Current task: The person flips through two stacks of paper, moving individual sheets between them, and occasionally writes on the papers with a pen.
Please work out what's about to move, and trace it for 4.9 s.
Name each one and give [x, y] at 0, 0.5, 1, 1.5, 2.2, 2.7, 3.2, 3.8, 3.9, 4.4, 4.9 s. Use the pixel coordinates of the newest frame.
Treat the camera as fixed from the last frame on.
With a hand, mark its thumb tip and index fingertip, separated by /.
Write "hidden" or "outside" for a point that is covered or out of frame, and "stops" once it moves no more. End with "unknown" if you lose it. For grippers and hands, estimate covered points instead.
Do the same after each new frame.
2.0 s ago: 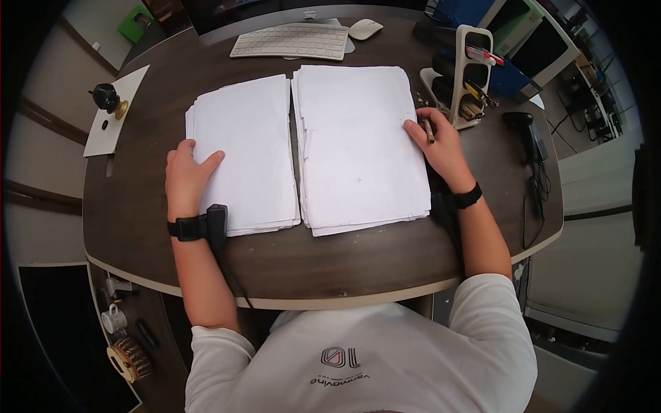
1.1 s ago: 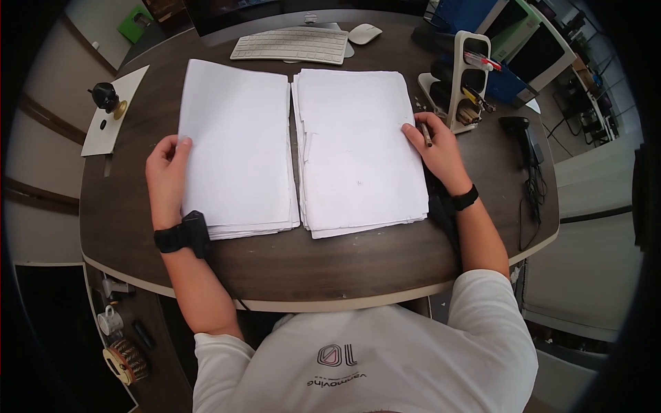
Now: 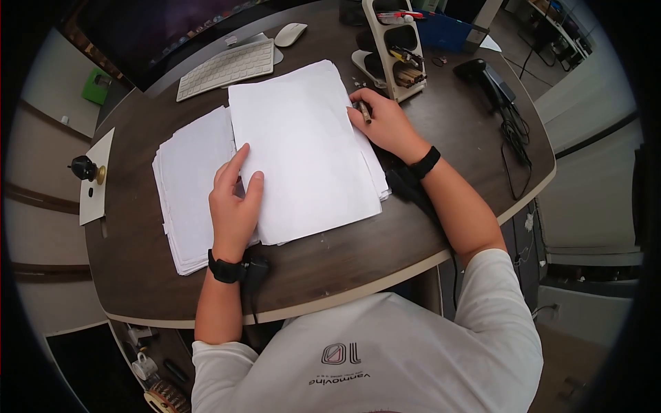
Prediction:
blank off-white sheet: [194, 181] [194, 181] [194, 181] [194, 181] [190, 193] [184, 186] [194, 183] [197, 176] [197, 174] [168, 171] [292, 163]
left hand: [256, 176]/[244, 148] [261, 183]/[249, 146] [267, 185]/[251, 151] [178, 196]/[157, 191] [174, 196]/[167, 203] [155, 191]/[155, 195] [155, 193]/[160, 186] [163, 185]/[158, 181] [162, 186]/[158, 185] [131, 191]/[128, 185] [237, 174]/[237, 162]

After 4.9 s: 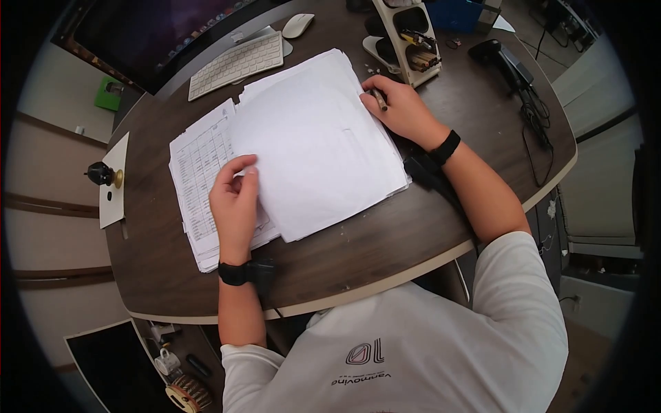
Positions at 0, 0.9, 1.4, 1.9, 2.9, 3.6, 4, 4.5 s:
blank off-white sheet: [308, 155] [319, 138] [319, 138] [319, 138] hidden hidden hidden hidden
sheet with printed table: [205, 176] [215, 176] [215, 180] [191, 177] [315, 135] [316, 137] stops
worn white sheet with small scribble: hidden hidden hidden [216, 179] [216, 179] [218, 183] [204, 182] [209, 147]
left hand: [252, 169]/[251, 158] [189, 192]/[177, 193] [188, 198]/[185, 206] [163, 197]/[161, 197] [275, 157]/[245, 127] [191, 192]/[176, 196] [165, 191]/[166, 194] [184, 173]/[180, 162]
right hand: [362, 98]/[364, 88] [362, 99]/[364, 88] [362, 97]/[364, 89] [363, 98]/[364, 88] [364, 99]/[365, 90] [353, 109]/[365, 90] stops

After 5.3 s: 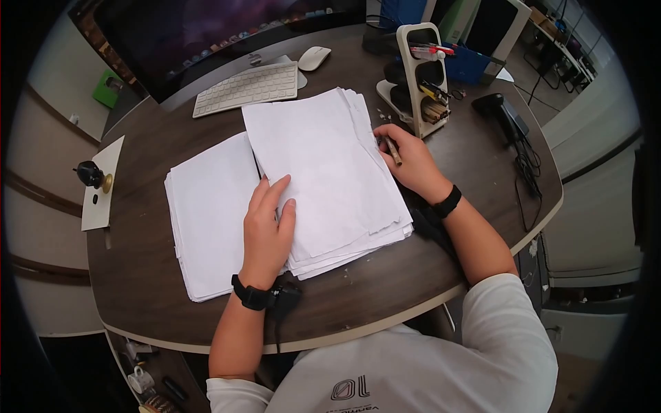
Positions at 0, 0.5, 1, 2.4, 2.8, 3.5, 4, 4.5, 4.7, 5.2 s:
brown pen: [391, 149] [352, 152] [339, 148] [345, 148] [345, 154] [352, 141] [348, 145] [343, 151] stops
left hand: [289, 203]/[286, 181] [300, 213]/[288, 185] [299, 213]/[289, 184] [294, 216]/[282, 187] [298, 225]/[290, 197] [294, 231]/[289, 199] stops
right hand: [376, 153]/[376, 135] [332, 152]/[326, 146] [321, 154]/[324, 154] [325, 156]/[330, 154] [326, 159]/[333, 157] [330, 145]/[331, 149] [327, 151]/[330, 151] [326, 157]/[329, 154] stops

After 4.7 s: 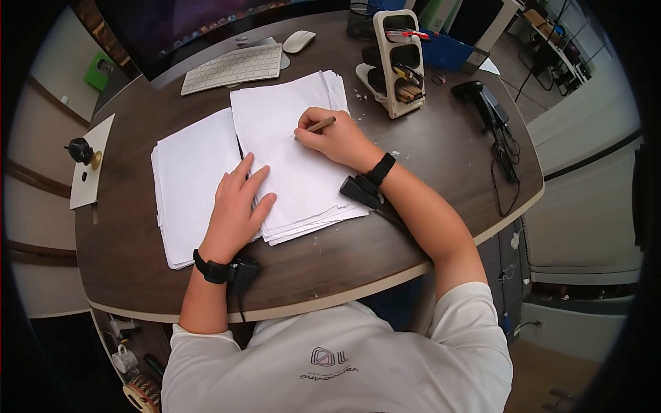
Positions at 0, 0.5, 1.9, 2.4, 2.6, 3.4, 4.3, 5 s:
brown pen: [317, 127] [323, 128] [325, 128] [326, 126] [324, 130] [367, 101] [383, 100] [377, 104]
folded white sheet: [194, 181] [194, 181] [194, 181] [194, 181] [194, 181] [194, 181] [194, 181] [207, 187]
left hand: [269, 197]/[265, 169] [268, 200]/[264, 171] [268, 201]/[263, 172] [267, 202]/[263, 172] [267, 201]/[264, 171] [266, 201]/[264, 173] [167, 187]/[150, 184] [164, 190]/[154, 191]
right hand: [300, 132]/[303, 131] [301, 131]/[305, 131] [302, 133]/[307, 134] [304, 133]/[308, 134] [305, 135]/[309, 134] [350, 92]/[356, 88] [366, 94]/[364, 90] [365, 105]/[365, 99]

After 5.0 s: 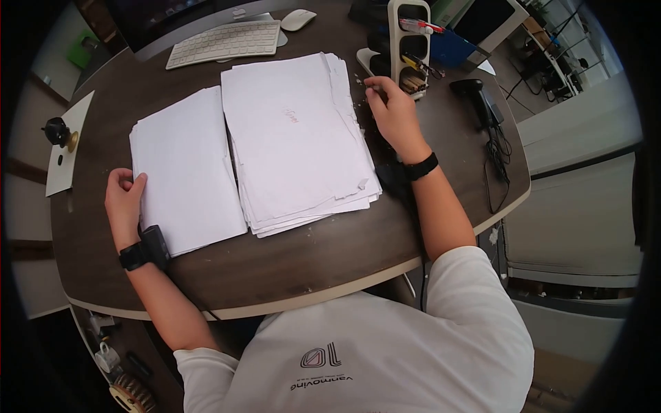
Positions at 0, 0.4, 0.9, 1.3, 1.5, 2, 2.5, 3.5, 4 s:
brown pen: [378, 91] [369, 101] stops
folded white sheet: [190, 170] [182, 173] [186, 177] [173, 172] [172, 173] [98, 181] [108, 172] [291, 136] [299, 132]
left hand: [142, 174]/[132, 175] [163, 185]/[136, 177] [145, 173]/[141, 185] [121, 166]/[119, 171] [124, 166]/[123, 161] [69, 205]/[80, 168] [68, 206]/[83, 160] [228, 124]/[212, 111] [245, 147]/[232, 132]
right hand: [368, 91]/[368, 85] [379, 108]/[362, 84] [363, 105]/[365, 94] [362, 106]/[365, 95] [362, 107]/[365, 96] [360, 101]/[362, 90] [301, 265]/[273, 162] [334, 141]/[351, 115] [332, 130]/[352, 107]

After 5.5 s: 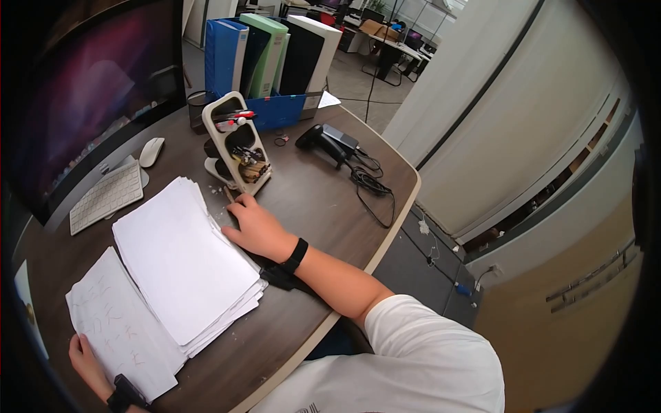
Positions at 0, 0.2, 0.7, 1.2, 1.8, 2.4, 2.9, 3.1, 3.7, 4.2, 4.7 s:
sheet with large red characters: [120, 325] [119, 325] [113, 343] [103, 338] [132, 328] [188, 254] [181, 262] [184, 261] stops
sheet with dense handwritten notes: hidden hidden hidden hidden [86, 320] [86, 320] [86, 320] [86, 320] [88, 316] [115, 344] [168, 259]
left hand: [79, 336]/[81, 339] [76, 335]/[74, 331] [77, 348]/[78, 341] [69, 343]/[60, 325] [89, 325]/[77, 292] [167, 320]/[148, 290] [168, 316]/[148, 296] [167, 318]/[145, 298] [92, 339]/[82, 348] [89, 378]/[68, 321] [152, 292]/[127, 269]
right hand: [225, 229]/[231, 209] [227, 229]/[231, 211] [226, 226]/[228, 205] [226, 223]/[227, 204] [209, 277]/[180, 263] [209, 227]/[212, 200] [206, 246]/[211, 212] [207, 249]/[209, 218] [209, 251]/[207, 222] [209, 252]/[207, 223] [216, 249]/[210, 224]

